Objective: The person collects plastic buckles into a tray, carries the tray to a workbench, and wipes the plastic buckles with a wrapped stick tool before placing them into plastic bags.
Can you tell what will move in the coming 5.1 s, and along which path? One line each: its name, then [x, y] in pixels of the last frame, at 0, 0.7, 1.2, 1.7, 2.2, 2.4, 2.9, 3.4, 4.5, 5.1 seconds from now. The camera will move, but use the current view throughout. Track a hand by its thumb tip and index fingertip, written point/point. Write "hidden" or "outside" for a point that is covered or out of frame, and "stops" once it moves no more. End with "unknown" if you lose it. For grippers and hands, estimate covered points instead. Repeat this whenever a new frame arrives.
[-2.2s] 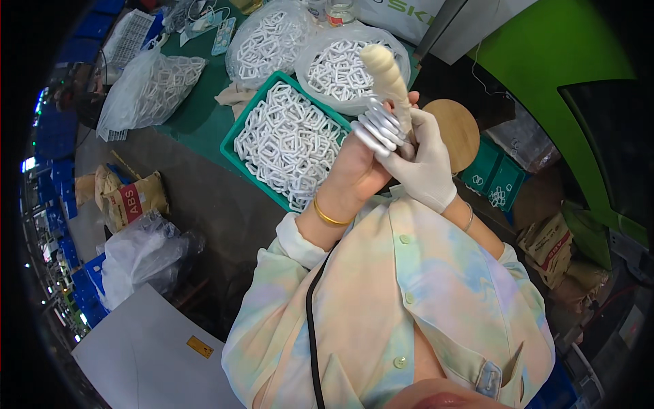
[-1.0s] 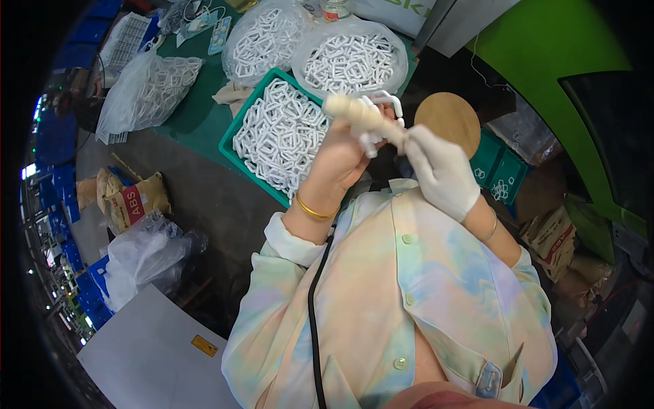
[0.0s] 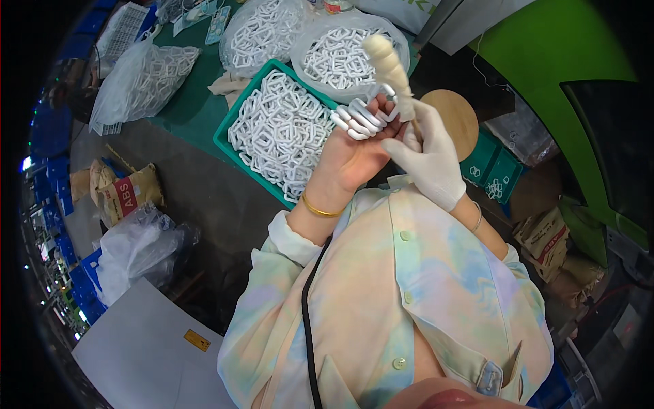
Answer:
cream wrapped stick tool: [399, 86] [399, 77] [433, 68] [432, 61] [367, 104] [376, 94] [403, 73] [402, 93] [448, 75] [450, 73]
left hand: [361, 106]/[377, 99] [378, 110]/[388, 100] [373, 111]/[383, 89] [377, 115]/[394, 89] [366, 103]/[394, 82] [377, 110]/[395, 84] [379, 111]/[388, 82] [369, 111]/[376, 76] outside outside
right hand: [386, 143]/[397, 108] [393, 118]/[392, 119] [432, 107]/[425, 106] [413, 110]/[418, 107] [373, 153]/[377, 133] [381, 136]/[389, 126] [397, 119]/[410, 109] [425, 124]/[417, 128] [455, 104]/[444, 109] [457, 103]/[446, 108]

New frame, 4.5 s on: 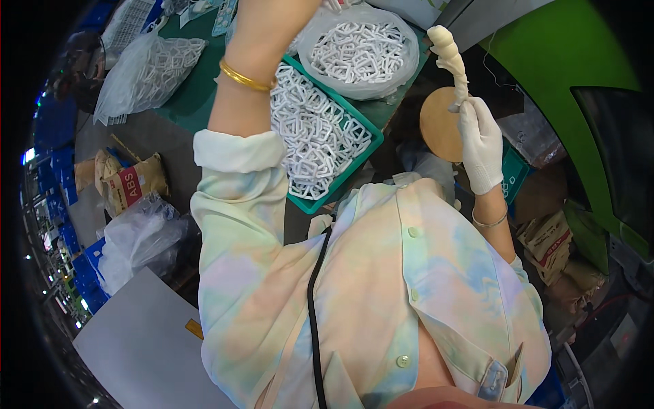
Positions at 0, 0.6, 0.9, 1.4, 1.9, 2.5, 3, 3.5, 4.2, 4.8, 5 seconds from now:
cream wrapped stick tool: [458, 74] [460, 72] [455, 69] [454, 77] [433, 78] [434, 78] [440, 82] [437, 81] [369, 79] [359, 83] [372, 76]
bunch of white plastic buckles: hidden hidden hidden hidden hidden hidden hidden hidden [344, 102] [364, 109] [367, 118]
left hand: outside outside outside [315, 120]/[313, 105] [319, 113]/[303, 95] [328, 110]/[320, 102] [331, 111]/[322, 102] [327, 118]/[317, 109] [338, 100]/[340, 99] [365, 113]/[365, 100] [367, 116]/[370, 104]
right hand: [464, 103]/[453, 108] [466, 102]/[455, 106] [462, 101]/[450, 105] [460, 106]/[451, 111] [443, 107]/[436, 112] [444, 111]/[438, 114] [448, 114]/[441, 117] [445, 112]/[438, 115] [373, 118]/[382, 102] [380, 114]/[381, 90] [383, 108]/[381, 102]

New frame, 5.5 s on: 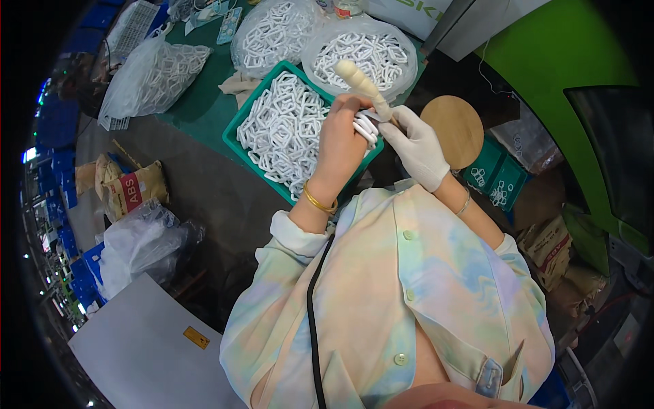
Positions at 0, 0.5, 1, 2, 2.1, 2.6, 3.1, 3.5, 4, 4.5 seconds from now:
cream wrapped stick tool: [372, 94] [383, 89] [392, 89] [393, 113] [375, 129] [372, 87] [398, 80] [412, 69] [404, 83] [416, 63]
bunch of white plastic buckles: [367, 127] [368, 112] [365, 113] [339, 101] [342, 100] [371, 123] [364, 114] [373, 105] [354, 110] [367, 108]
left hand: [360, 119]/[368, 104] [357, 115]/[363, 100] [362, 104]/[375, 94] [346, 87]/[355, 88] [355, 92]/[363, 93] [393, 113]/[410, 99] [375, 100]/[388, 83] [374, 102]/[387, 82] [363, 99]/[381, 76] [372, 108]/[386, 85]
right hand: [381, 125]/[380, 121] [388, 127]/[388, 116] [384, 139]/[395, 115] [409, 139]/[403, 136] [409, 140]/[403, 139] [383, 127]/[385, 115] [391, 123]/[401, 110] [409, 108]/[413, 102] [413, 118]/[409, 122] [409, 111]/[414, 104]

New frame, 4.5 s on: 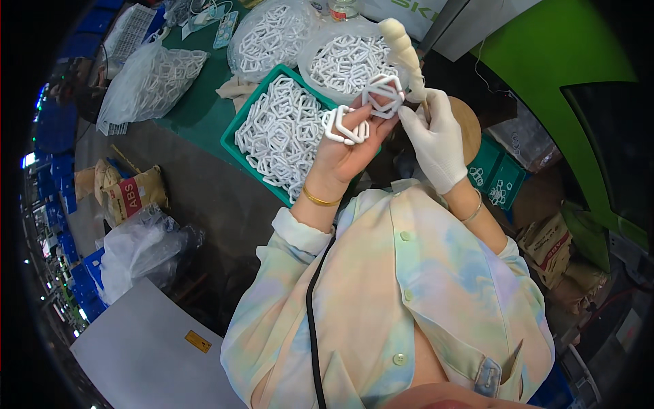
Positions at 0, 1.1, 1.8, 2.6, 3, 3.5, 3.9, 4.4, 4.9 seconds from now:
cream wrapped stick tool: [411, 64] [374, 128] [463, 84] [438, 77] [405, 49] [421, 24] [414, 27] [422, 22] [422, 27]
bunch of white plastic buckles: [363, 110] [357, 90] [353, 27] hidden hidden hidden hidden hidden hidden
open clear plastic bag of white buckles: [357, 62] [357, 62] [357, 62] [357, 62] [353, 62] [345, 43] [349, 50] [360, 49] [363, 58]
left hand: [368, 110]/[382, 86] [355, 81]/[374, 70] [343, 7]/outside [317, 69]/[299, 61] [319, 54]/[307, 55] [279, 40]/[287, 41] [364, 57]/[350, 43] [365, 52]/[352, 35] [373, 78]/[377, 63]
right hand: [404, 112]/[410, 105] [411, 141]/[408, 134] [470, 111]/[464, 111] [433, 89]/[427, 86] [399, 58]/[398, 64] [412, 37]/[407, 39] [406, 44]/[400, 47] [415, 41]/[412, 50] [416, 45]/[410, 47]

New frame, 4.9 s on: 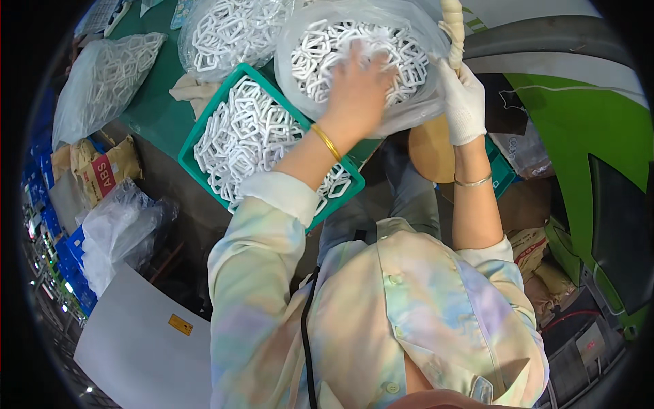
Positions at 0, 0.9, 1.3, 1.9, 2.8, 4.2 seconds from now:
cream wrapped stick tool: [456, 35] [488, 95] [485, 120] [462, 113] [439, 135] [360, 155]
left hand: [371, 86]/[380, 65] [284, 137]/[284, 123] [299, 193]/[281, 165] [311, 170]/[303, 159] [314, 152]/[317, 141] [309, 165]/[313, 152]
right hand: [441, 60]/[430, 57] [478, 117]/[472, 112] [477, 143]/[469, 134] [458, 141]/[451, 128] [438, 167]/[430, 154] [372, 185]/[366, 174]

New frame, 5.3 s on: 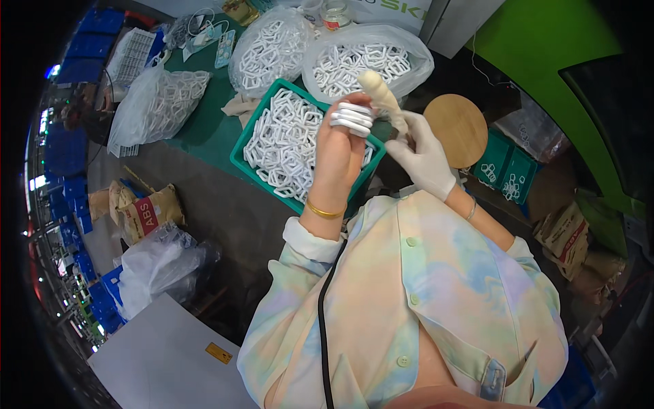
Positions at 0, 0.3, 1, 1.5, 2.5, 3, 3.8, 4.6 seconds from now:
cream wrapped stick tool: [389, 105] [381, 94] [386, 108] [376, 102] [399, 99] [427, 80] [442, 82] [419, 90]
bunch of white plastic buckles: [353, 120] [376, 123] [351, 123] [368, 123] [354, 122] [353, 107] hidden hidden
left hand: [349, 109]/[358, 97] [379, 124]/[376, 106] [351, 110]/[362, 101] [367, 106]/[390, 95] [352, 108]/[367, 87] [347, 106]/[368, 74] [338, 58]/[338, 39] [344, 149]/[333, 127]
right hand: [393, 137]/[394, 121] [385, 137]/[392, 120] [403, 135]/[400, 129] [383, 131]/[397, 111] [414, 126]/[412, 132] [440, 111]/[433, 117] [450, 112]/[443, 117] [431, 117]/[425, 122]

